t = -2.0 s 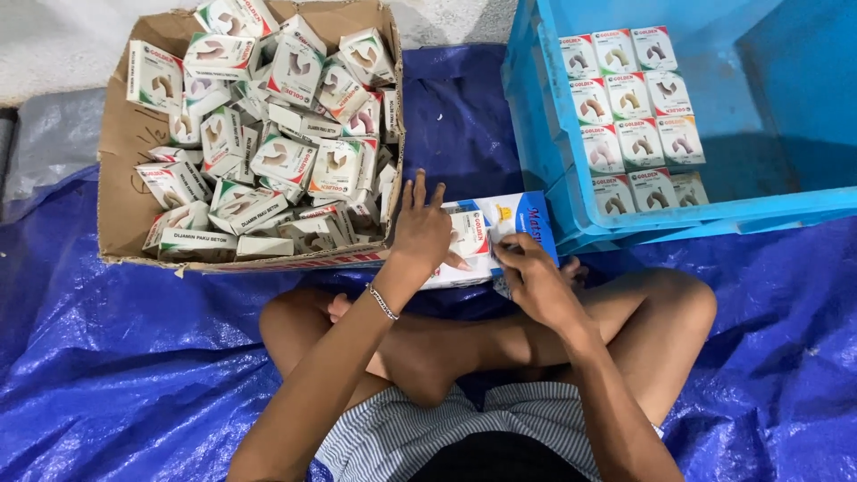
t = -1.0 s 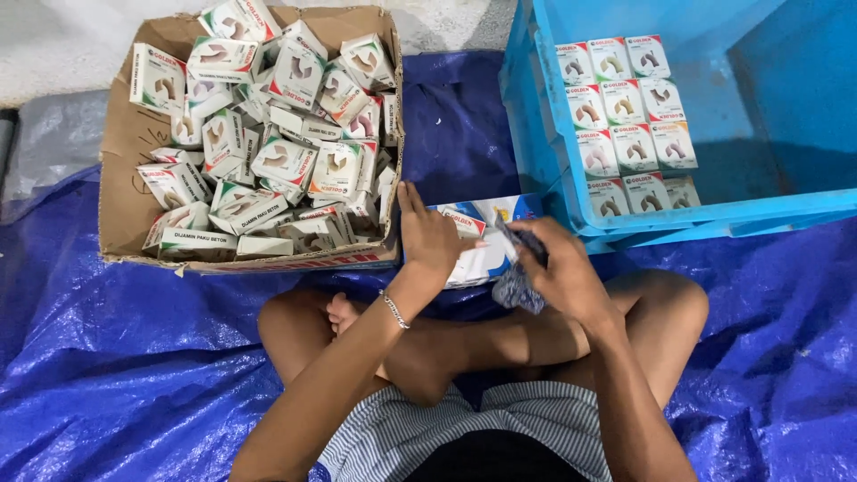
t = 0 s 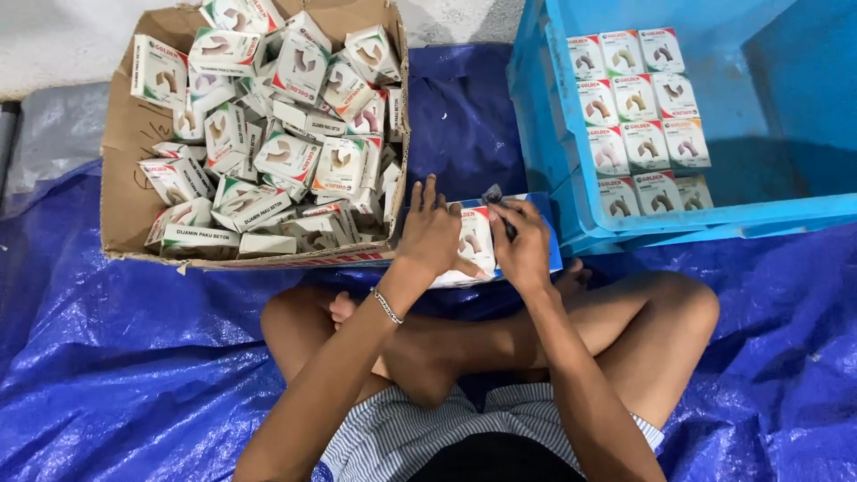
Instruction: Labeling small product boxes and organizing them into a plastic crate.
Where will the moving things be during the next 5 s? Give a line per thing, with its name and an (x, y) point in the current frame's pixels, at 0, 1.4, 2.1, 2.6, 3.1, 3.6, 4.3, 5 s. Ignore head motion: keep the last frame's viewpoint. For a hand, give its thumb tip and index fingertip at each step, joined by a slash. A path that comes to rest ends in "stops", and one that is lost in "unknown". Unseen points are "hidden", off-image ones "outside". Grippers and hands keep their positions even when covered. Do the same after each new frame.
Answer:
dark blue patterned cloth: (498, 209) (500, 215) (502, 228) (504, 275) (501, 226) (501, 235) (506, 262) (504, 263)
left hand: (479, 278)/(453, 208) (472, 275)/(451, 213) (474, 277)/(451, 215) (476, 278)/(451, 216) (472, 275)/(450, 215) (476, 276)/(451, 215) (480, 277)/(455, 210) (486, 276)/(442, 226)
right hand: (494, 211)/(488, 198) (500, 216)/(505, 203) (501, 228)/(506, 215) (503, 275)/(508, 262) (498, 228)/(501, 215) (501, 235)/(501, 228) (503, 263)/(509, 253) (503, 267)/(503, 253)

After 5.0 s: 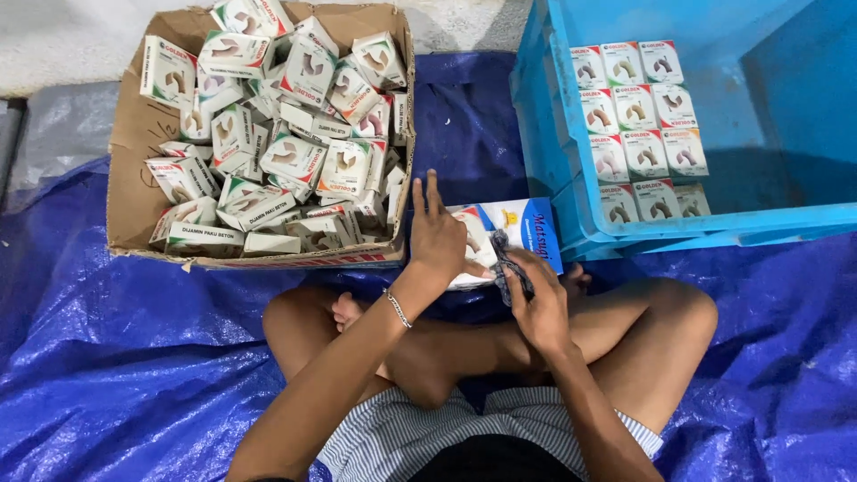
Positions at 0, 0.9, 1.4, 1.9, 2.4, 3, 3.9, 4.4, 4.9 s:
dark blue patterned cloth: (506, 265) (511, 261) (495, 209) (509, 256) (509, 251) (500, 216) (503, 229) (501, 268) (494, 217)
left hand: (488, 278)/(445, 228) (489, 273)/(453, 237) (490, 268)/(462, 240) (488, 271)/(461, 244) (487, 275)/(461, 245) (491, 268)/(458, 230) (464, 269)/(460, 214) (484, 277)/(456, 228) (485, 275)/(457, 223)
right hand: (506, 269)/(505, 255) (506, 260)/(509, 241) (504, 215)/(502, 201) (508, 259)/(510, 242) (507, 255)/(508, 240) (502, 221)/(500, 208) (514, 223)/(513, 209) (502, 265)/(502, 254) (492, 221)/(492, 212)

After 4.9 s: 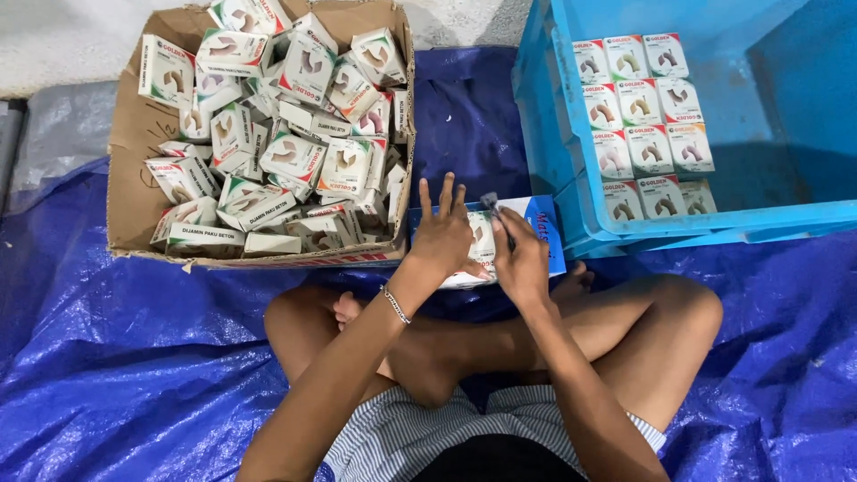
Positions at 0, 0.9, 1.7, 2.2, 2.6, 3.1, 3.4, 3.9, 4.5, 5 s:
small white Golden product box: (474, 241) (474, 243) (476, 243) (470, 246) (476, 254) (471, 243) (470, 245) (469, 243) (469, 260) (487, 241)
dark blue patterned cloth: (497, 217) (503, 266) (500, 301) (535, 220) (503, 226) (502, 270) (496, 220) (500, 275) (528, 226) (484, 253)
left hand: (488, 275)/(459, 223) (485, 278)/(460, 231) (489, 276)/(458, 238) (492, 258)/(439, 241) (460, 253)/(469, 218) (471, 272)/(451, 233) (472, 274)/(454, 230) (475, 273)/(450, 239) (458, 283)/(467, 219) (478, 275)/(464, 210)
right hand: (494, 221)/(494, 212) (497, 255)/(496, 242) (508, 261)/(502, 252) (577, 176)/(565, 145) (515, 222)/(512, 208) (508, 296)/(501, 256) (497, 242)/(500, 212) (498, 297)/(497, 269) (539, 241)/(536, 218) (494, 272)/(481, 250)

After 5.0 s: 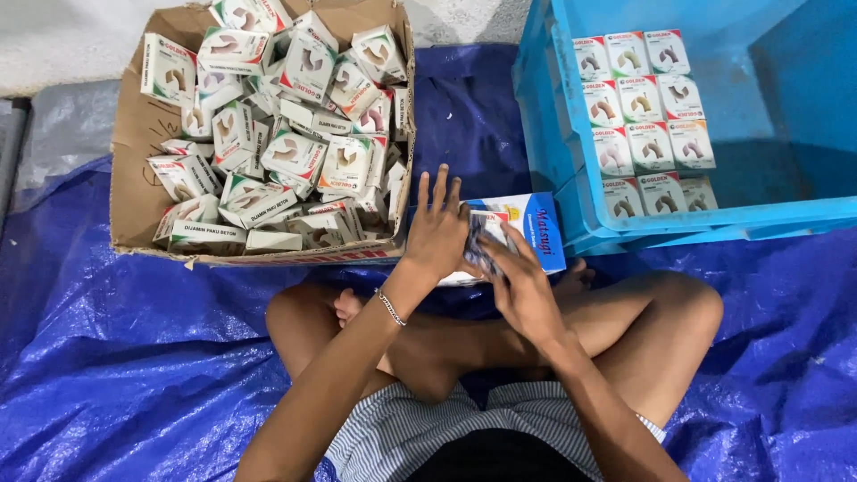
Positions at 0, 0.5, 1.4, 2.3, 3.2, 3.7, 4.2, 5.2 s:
dark blue patterned cloth: (482, 249) (478, 226) (477, 256) (519, 240) (519, 187) (510, 205) (488, 248) (490, 209)
left hand: (477, 271)/(463, 206) (472, 281)/(462, 212) (456, 256)/(468, 210) (477, 280)/(462, 218) (460, 212)/(453, 208) (473, 271)/(477, 200) stops
right hand: (493, 268)/(480, 246) (496, 248)/(479, 223) (495, 288)/(484, 262) (530, 263)/(525, 243) (532, 201)/(525, 185) (520, 218)/(516, 198) (490, 268)/(488, 253) (494, 236)/(494, 216)

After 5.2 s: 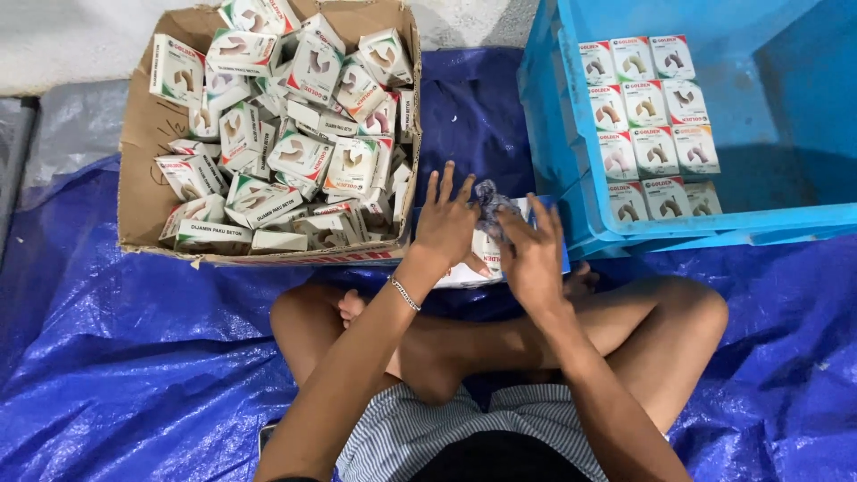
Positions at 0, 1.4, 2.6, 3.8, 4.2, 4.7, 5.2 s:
dark blue patterned cloth: (493, 212) (490, 246) (491, 247) (492, 247) (485, 221) (506, 211) (512, 226)
right hand: (497, 238)/(497, 218) (492, 269)/(498, 250) (487, 267)/(498, 254) (490, 272)/(498, 258) (483, 240)/(488, 229) (503, 231)/(510, 216) (508, 246)/(516, 232)

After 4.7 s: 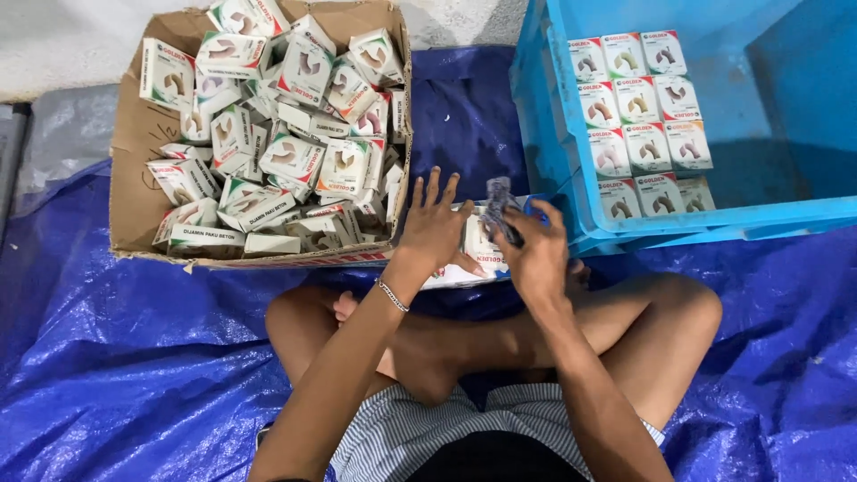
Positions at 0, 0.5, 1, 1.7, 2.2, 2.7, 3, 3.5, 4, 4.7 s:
dark blue patterned cloth: (499, 210) (506, 225) (501, 237) (506, 208) (502, 222) (501, 240) (478, 226) (479, 220) (482, 213) (499, 228)
left hand: (478, 273)/(470, 205) (478, 274)/(471, 205) (478, 275)/(471, 204) (480, 274)/(471, 206) (476, 272)/(471, 206) (479, 274)/(471, 206) (474, 269)/(464, 213) (470, 252)/(470, 210) (484, 274)/(471, 208) (484, 274)/(471, 206)
right hand: (497, 230)/(504, 216) (502, 245)/(510, 231) (500, 258)/(507, 243) (507, 228)/(511, 213) (505, 241)/(509, 228) (501, 255)/(510, 243) (472, 237)/(479, 229) (471, 236)/(478, 225) (477, 230)/(483, 226) (493, 240)/(506, 230)

